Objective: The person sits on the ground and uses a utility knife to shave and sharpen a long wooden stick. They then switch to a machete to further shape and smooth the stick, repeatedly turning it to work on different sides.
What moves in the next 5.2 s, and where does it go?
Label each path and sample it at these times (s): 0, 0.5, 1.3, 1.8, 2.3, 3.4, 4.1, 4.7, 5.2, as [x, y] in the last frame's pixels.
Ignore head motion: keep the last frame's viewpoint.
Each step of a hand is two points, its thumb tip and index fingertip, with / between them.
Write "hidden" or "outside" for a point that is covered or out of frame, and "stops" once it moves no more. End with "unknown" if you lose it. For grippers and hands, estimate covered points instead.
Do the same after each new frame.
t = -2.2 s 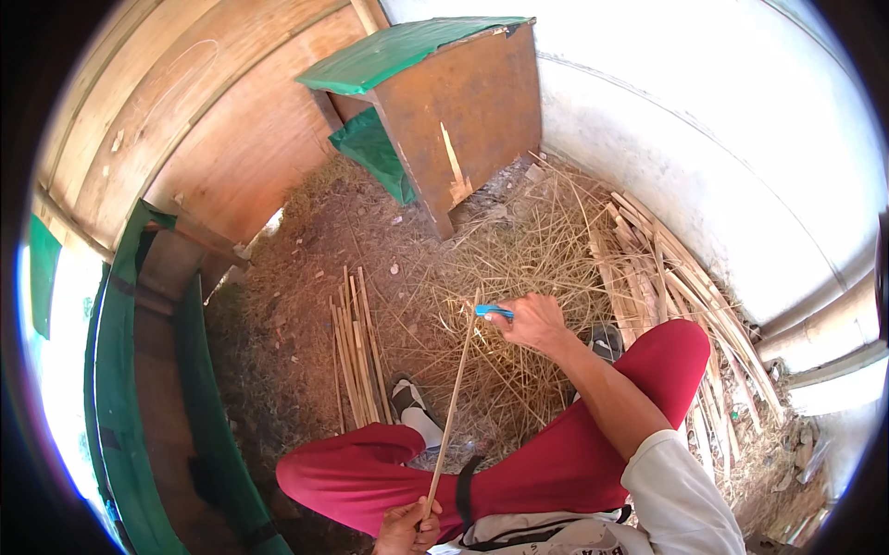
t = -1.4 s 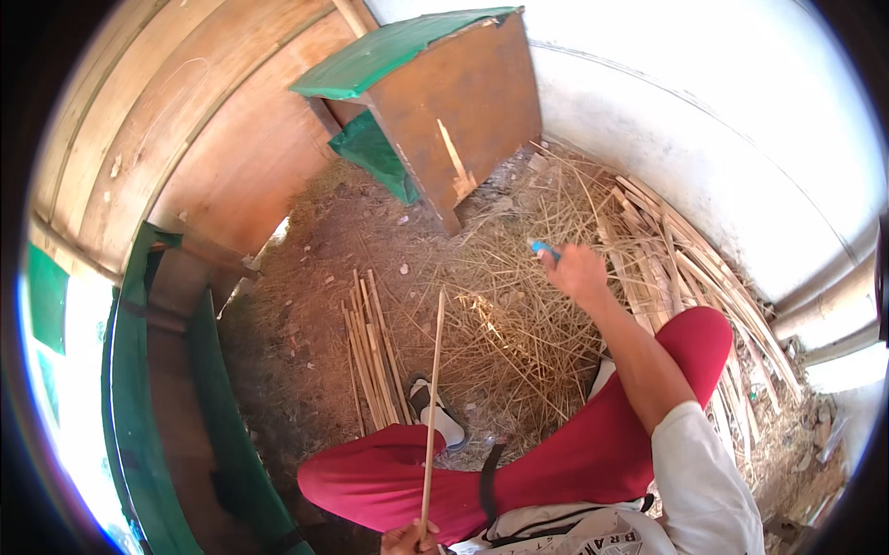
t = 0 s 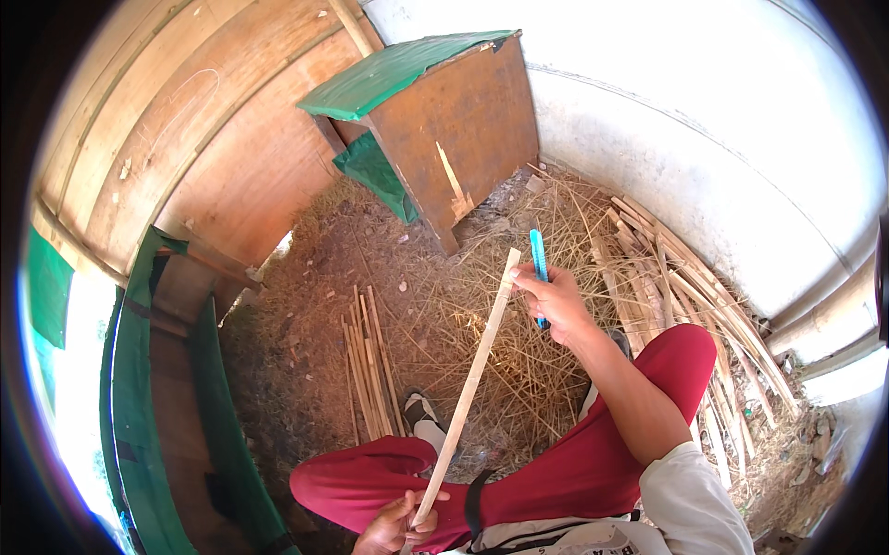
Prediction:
blue utility knife: [540, 275] [547, 271] [495, 341] [512, 298] [518, 285] [525, 253] [493, 317] [506, 301] [485, 334]
thin shaved bamboo strip: [469, 388] [475, 376] [398, 377] [406, 298] [391, 208] [433, 248] [441, 305] [482, 306] [463, 338]
left hand: [409, 492]/[441, 497] [431, 499]/[434, 493] [400, 387]/[400, 375] [399, 374]/[388, 373] [474, 339]/[454, 306] [441, 302]/[446, 297] [427, 377]/[445, 383] [452, 394]/[478, 410] [436, 421]/[457, 442]
right hand: [514, 275]/[515, 276] [518, 271]/[519, 274] [490, 357]/[492, 331] [496, 317]/[506, 305] [492, 303]/[500, 290] [519, 267]/[511, 262] [484, 326]/[487, 313] [478, 316]/[470, 308] [481, 341]/[489, 325]

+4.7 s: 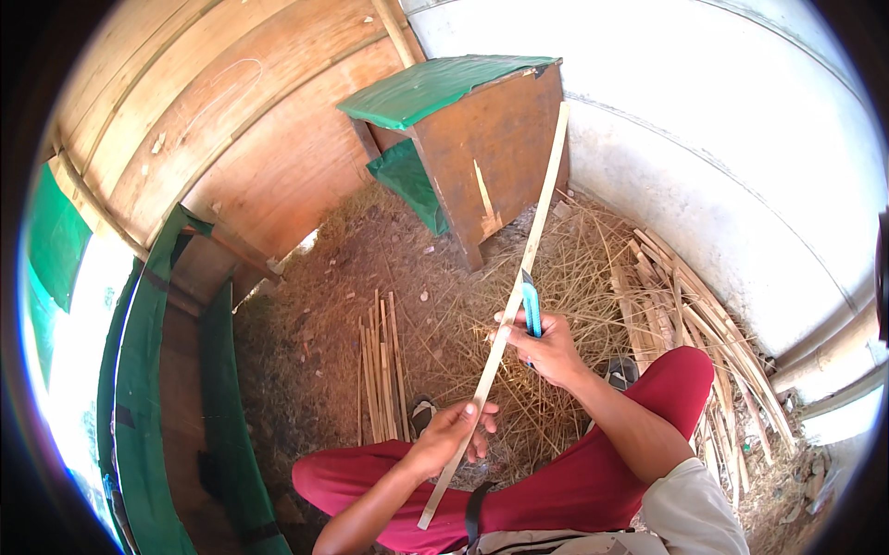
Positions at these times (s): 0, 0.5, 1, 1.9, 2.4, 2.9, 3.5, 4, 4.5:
blue utility knife: [532, 316] [508, 346] [497, 362] [524, 335] [518, 335] [493, 379] [510, 364] [510, 363] [535, 332]
thin shaved bamboo strip: [508, 319] [486, 348] [473, 361] [428, 377] [452, 379] [461, 374] [482, 385] [478, 408] [488, 402]
left hand: [471, 400]/[492, 418] [451, 425]/[468, 447] [446, 436]/[462, 460] [399, 468]/[419, 489] [416, 477]/[435, 496] [435, 464]/[449, 479] [465, 443]/[476, 463] [463, 457]/[471, 477] [443, 494]/[448, 513]
right hand: [505, 328]/[496, 320] [505, 352]/[512, 338] [492, 369]/[510, 360] [520, 337]/[534, 353] [511, 341]/[519, 346] [501, 382]/[509, 378] [520, 365]/[523, 367] [523, 358]/[527, 361] [544, 330]/[548, 335]

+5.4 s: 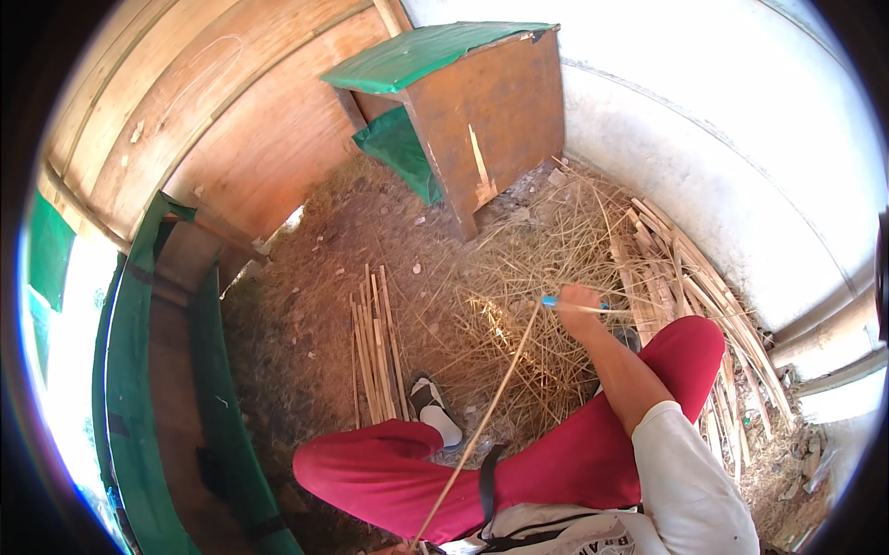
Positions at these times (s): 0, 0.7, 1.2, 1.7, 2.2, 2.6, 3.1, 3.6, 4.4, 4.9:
blue utility knife: [560, 301] [557, 304] [537, 297] [547, 286] [564, 273] [568, 270] [580, 265] [589, 262] [773, 320] [689, 437]
thin shaved bamboo strip: [482, 423] [478, 420] [441, 383] [481, 364] [493, 355] [496, 355] [480, 360] [448, 348] [310, 400] hidden
left hand: [404, 525]/[422, 536] [396, 531]/[415, 541] [390, 529]/[412, 538] [404, 513]/[428, 521] [410, 516]/[413, 499] [425, 504]/[425, 498] [402, 484]/[388, 469] [365, 474]/[355, 466] [337, 478]/[326, 474] [353, 448]/[348, 443]
right hand: [566, 302]/[568, 304] [572, 299]/[577, 306] [539, 307]/[547, 312] [520, 273]/[516, 281] [537, 261]/[532, 266] [540, 259]/[536, 263] [558, 245]/[554, 252] [567, 239]/[559, 245] [752, 294]/[745, 305] [675, 438]/[682, 444]

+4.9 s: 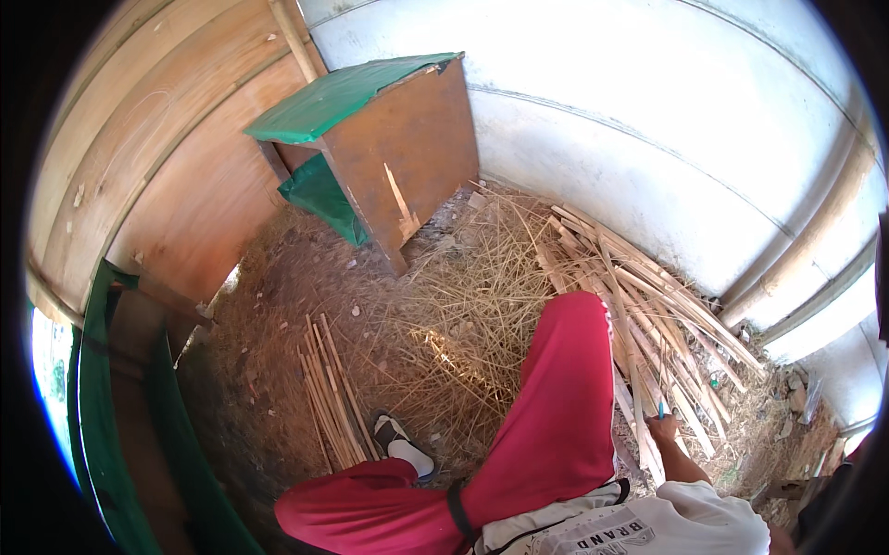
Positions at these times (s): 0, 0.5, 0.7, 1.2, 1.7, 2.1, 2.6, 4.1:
blue utility knife: [661, 412] [641, 409] [662, 403] [715, 356] [637, 253] [539, 288] [519, 308] [501, 320]
wide rough bamboo strip: [629, 347] [625, 335] [637, 338] [651, 227] [458, 230] [408, 296] [398, 339] [391, 361]
left hand: [331, 493]/[325, 489] [327, 489]/[326, 484] [323, 491]/[324, 486] [317, 496]/[322, 489] [295, 516]/[298, 506] [331, 438]/[310, 417] [388, 351]/[403, 348] [392, 370]/[399, 374]
right hand: [647, 417]/[656, 421] [638, 418]/[646, 414] [659, 411]/[665, 407] [708, 349]/[716, 344] [631, 241]/[633, 240] [533, 282]/[536, 281] [512, 305]/[515, 301] [495, 331]/[503, 321]

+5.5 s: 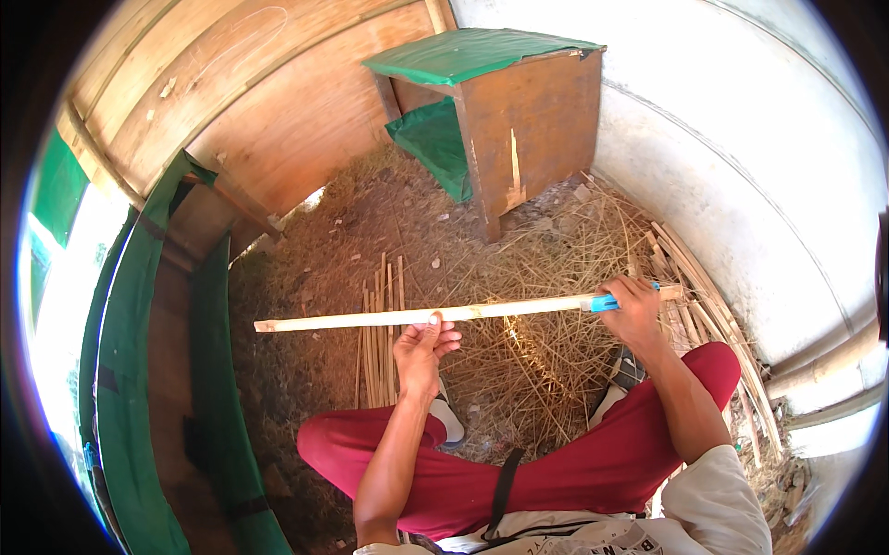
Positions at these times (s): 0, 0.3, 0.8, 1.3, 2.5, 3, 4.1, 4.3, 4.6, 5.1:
blue utility knife: [608, 302] [603, 307] [601, 312] [593, 308] [635, 272] [629, 273] [606, 289] [615, 291] [618, 294] [605, 293]
wide rough bamboo strip: [472, 312] [469, 321] [477, 331] [507, 324] [499, 251] [494, 257] [493, 278] [491, 292] [491, 312] [477, 318]
left hand: [434, 318]/[441, 318] [462, 324]/[467, 324] [469, 332]/[474, 340] [466, 346]/[468, 354] [448, 336]/[441, 338] [447, 333]/[447, 340] [451, 330]/[431, 317] [424, 317]/[398, 278] [406, 346]/[394, 304] [280, 332]/[311, 318]
right hand: [603, 296]/[606, 294] [598, 300]/[602, 296] [596, 303]/[601, 300] [594, 299]/[601, 298] [629, 267]/[636, 266] [622, 268]/[632, 267] [608, 289]/[614, 286] [613, 282]/[617, 279] [618, 286]/[624, 282] [598, 307]/[613, 296]

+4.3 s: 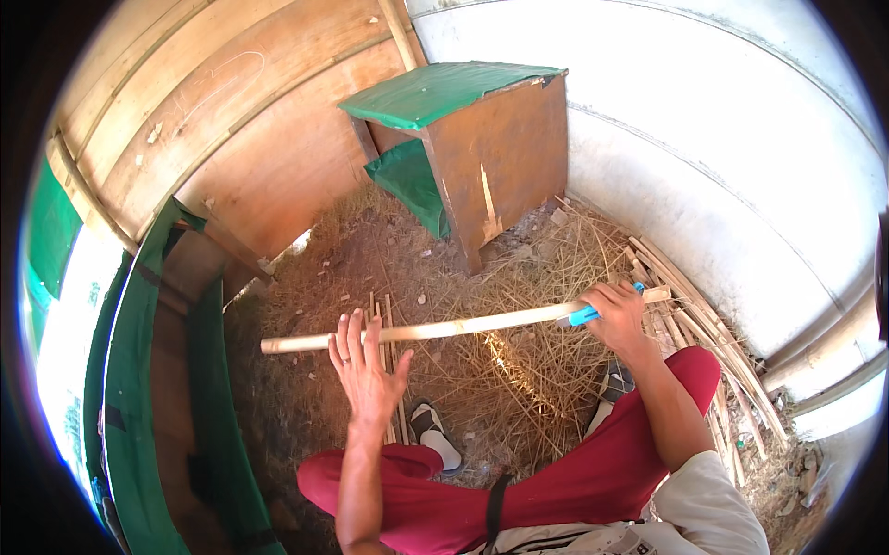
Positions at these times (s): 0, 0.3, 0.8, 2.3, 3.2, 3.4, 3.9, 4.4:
blue utility knife: [590, 312] [594, 314] [581, 314] [570, 525] stops
wide rough bamboo strip: [467, 326] [467, 345] [453, 352] [432, 274] [428, 269] [425, 270] [424, 266] [428, 261]
dark-bladed machete: hidden hidden hidden hidden hidden hidden [666, 497] [701, 479]
left hand: [406, 354]/[379, 320] [391, 381]/[377, 344] [274, 374]/[301, 361] [432, 220]/[416, 259] [431, 218]/[416, 254] [431, 220]/[418, 257] [432, 220]/[420, 259] [436, 217]/[424, 252]
right hand: [584, 305]/[587, 302] [589, 308]/[594, 304] [572, 330]/[586, 318] [632, 517]/[644, 504] [647, 512]/[638, 519] [644, 512]/[638, 517] [653, 499]/[655, 507] [705, 486]/[696, 494]

